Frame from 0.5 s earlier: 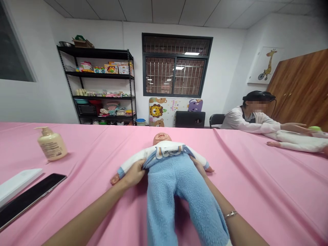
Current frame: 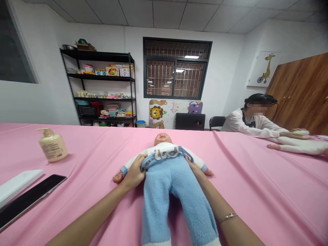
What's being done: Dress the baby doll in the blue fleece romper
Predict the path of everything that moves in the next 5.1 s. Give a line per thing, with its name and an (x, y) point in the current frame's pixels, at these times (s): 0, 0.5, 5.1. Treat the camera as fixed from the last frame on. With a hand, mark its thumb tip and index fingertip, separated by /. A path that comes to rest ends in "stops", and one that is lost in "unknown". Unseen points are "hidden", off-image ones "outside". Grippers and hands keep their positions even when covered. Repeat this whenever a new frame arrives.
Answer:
blue fleece romper: (170, 184) (170, 186) (166, 191)
left hand: (146, 169)/(152, 161) (144, 173)/(150, 173) (120, 158)/(117, 154)

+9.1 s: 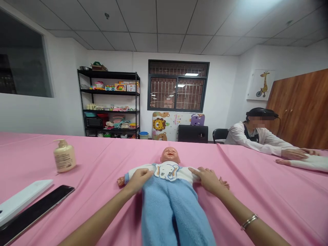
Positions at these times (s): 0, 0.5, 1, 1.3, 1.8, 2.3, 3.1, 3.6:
left hand: (154, 172)/(147, 180) (153, 164)/(155, 165) (157, 156)/(155, 159) (159, 158)/(159, 160) (160, 160)/(164, 160) (152, 165)/(154, 167) (158, 161)/(158, 165) (145, 174)/(146, 170)
right hand: (202, 179)/(190, 170) (186, 174)/(178, 170) (186, 174)/(179, 170) (186, 175)/(179, 170) (186, 175)/(180, 170) (185, 175)/(179, 170) (185, 173)/(181, 169) (192, 174)/(193, 177)

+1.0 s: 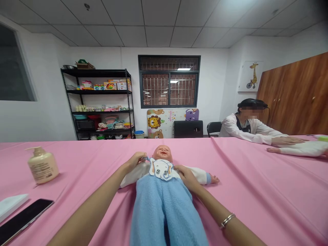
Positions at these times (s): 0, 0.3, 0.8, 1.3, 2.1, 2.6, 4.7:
left hand: (147, 157)/(146, 161) (149, 160)/(150, 161) (150, 161)/(155, 160) (144, 166)/(146, 168) (150, 162)/(150, 166) (135, 177)/(137, 172) (138, 176)/(141, 181)
right hand: (179, 173)/(172, 169) (179, 173)/(172, 169) (179, 173)/(173, 169) (179, 173)/(172, 169) (178, 172)/(174, 168) (185, 173)/(187, 176) (173, 176)/(171, 178)

